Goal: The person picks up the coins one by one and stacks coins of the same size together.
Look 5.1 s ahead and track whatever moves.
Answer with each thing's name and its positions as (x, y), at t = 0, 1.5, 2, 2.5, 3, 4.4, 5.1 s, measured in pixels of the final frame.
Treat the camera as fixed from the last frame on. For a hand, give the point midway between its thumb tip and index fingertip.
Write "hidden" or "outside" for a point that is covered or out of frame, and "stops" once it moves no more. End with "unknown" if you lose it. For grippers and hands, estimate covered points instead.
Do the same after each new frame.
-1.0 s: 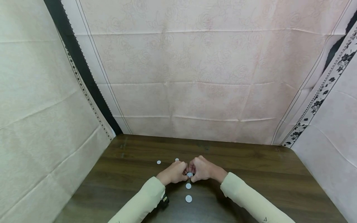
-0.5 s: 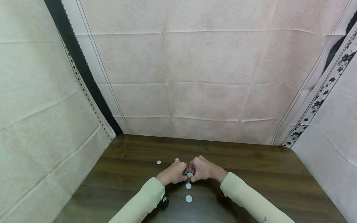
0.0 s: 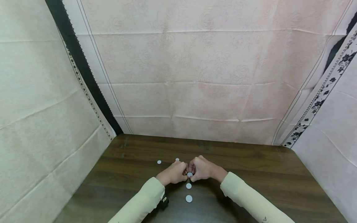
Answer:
left hand: (185, 176) (185, 176) (183, 177) (174, 168) (162, 161) (159, 163) (158, 162)

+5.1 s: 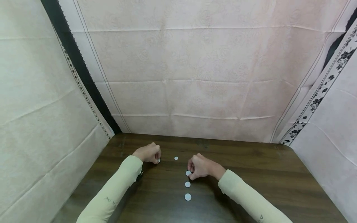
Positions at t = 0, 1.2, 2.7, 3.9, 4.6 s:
small silver coin: (158, 160) (162, 163) (172, 175) (177, 183) (177, 184)
left hand: (157, 161) (160, 164) (170, 177) (175, 184) (177, 184)

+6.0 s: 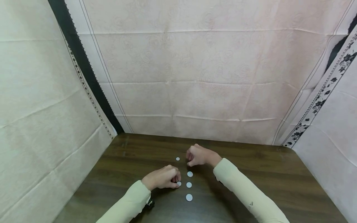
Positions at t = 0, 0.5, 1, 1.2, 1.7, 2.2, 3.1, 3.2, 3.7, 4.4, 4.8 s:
small silver coin: (178, 159) (178, 159) (178, 159) (177, 158) hidden hidden (177, 159) (177, 159) (179, 161) (181, 164) (182, 167)
right hand: (186, 162) (181, 159) (177, 159) (176, 159) (177, 161) (176, 160) (177, 161) (177, 162) (179, 162) (181, 166) (182, 168)

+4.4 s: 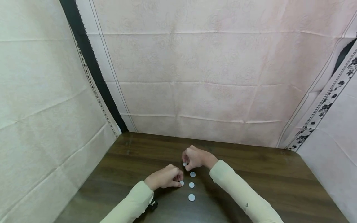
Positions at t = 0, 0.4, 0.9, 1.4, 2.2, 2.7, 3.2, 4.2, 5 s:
small silver coin: (185, 164) (186, 167) (186, 171) (186, 176) (184, 181) (184, 181) stops
right hand: (184, 166) (185, 168) (186, 172) (186, 178) (184, 182) stops

